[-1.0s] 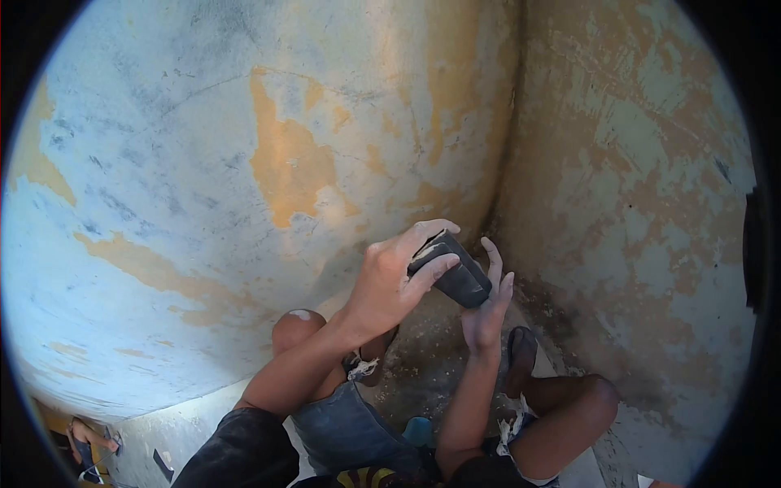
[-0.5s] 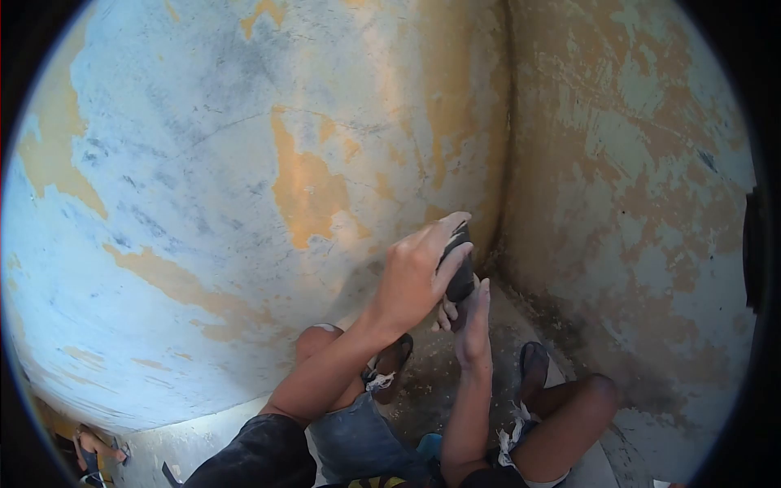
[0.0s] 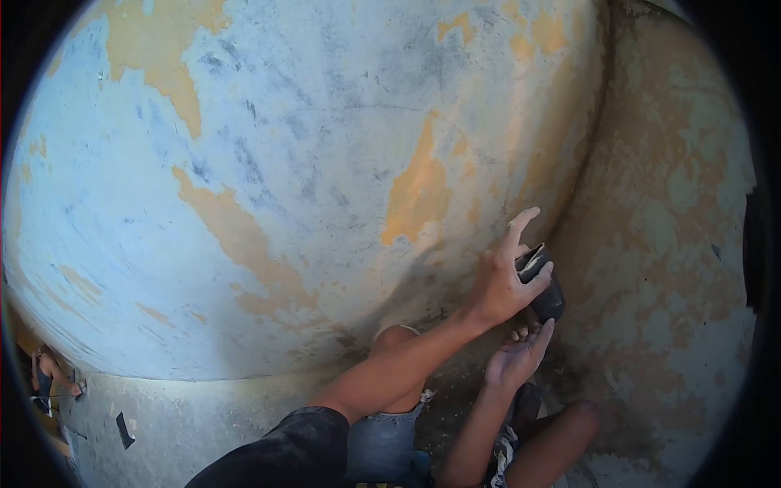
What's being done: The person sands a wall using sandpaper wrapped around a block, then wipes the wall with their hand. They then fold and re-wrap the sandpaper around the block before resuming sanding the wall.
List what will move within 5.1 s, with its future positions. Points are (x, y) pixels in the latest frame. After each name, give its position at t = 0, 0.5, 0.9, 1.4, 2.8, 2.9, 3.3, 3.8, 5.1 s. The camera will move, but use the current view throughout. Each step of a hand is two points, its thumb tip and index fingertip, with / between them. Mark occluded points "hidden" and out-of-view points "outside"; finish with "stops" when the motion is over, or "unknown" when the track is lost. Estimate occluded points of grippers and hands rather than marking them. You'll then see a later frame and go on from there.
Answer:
block wrapped in black sandpaper: (541, 285) (516, 286) (526, 284) (512, 303) (505, 287) (507, 280) (516, 280) (517, 276) (532, 280)
left hand: (547, 262)/(534, 211) (525, 275)/(519, 233) (531, 310)/(542, 261) (513, 328)/(535, 282) (515, 256)/(504, 234) (515, 261)/(497, 231) (495, 274)/(501, 256) (522, 285)/(517, 261) (527, 277)/(520, 266)
right hand: (550, 325)/(543, 317) (525, 312)/(521, 304) (535, 309)/(536, 297) (545, 321)/(535, 294) (558, 319)/(519, 288) (541, 314)/(515, 287) (541, 307)/(536, 291) (507, 308)/(536, 290) (518, 303)/(548, 283)

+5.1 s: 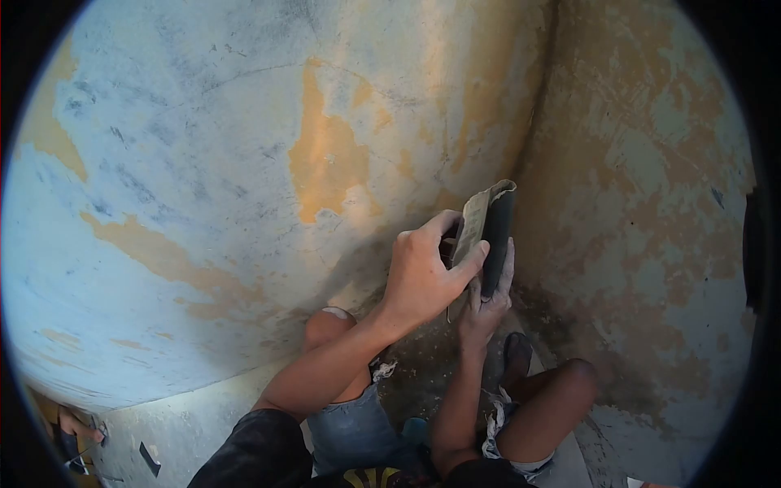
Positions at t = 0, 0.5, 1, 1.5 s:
block wrapped in black sandpaper: (488, 240) (439, 246) (412, 257) (451, 242)
left hand: (478, 241)/(467, 226) (435, 240)/(424, 195) (399, 249)/(389, 233) (429, 261)/(425, 229)
right hand: (478, 266)/(511, 239) (439, 277)/(468, 239) (443, 275)/(433, 236) (514, 225)/(456, 214)

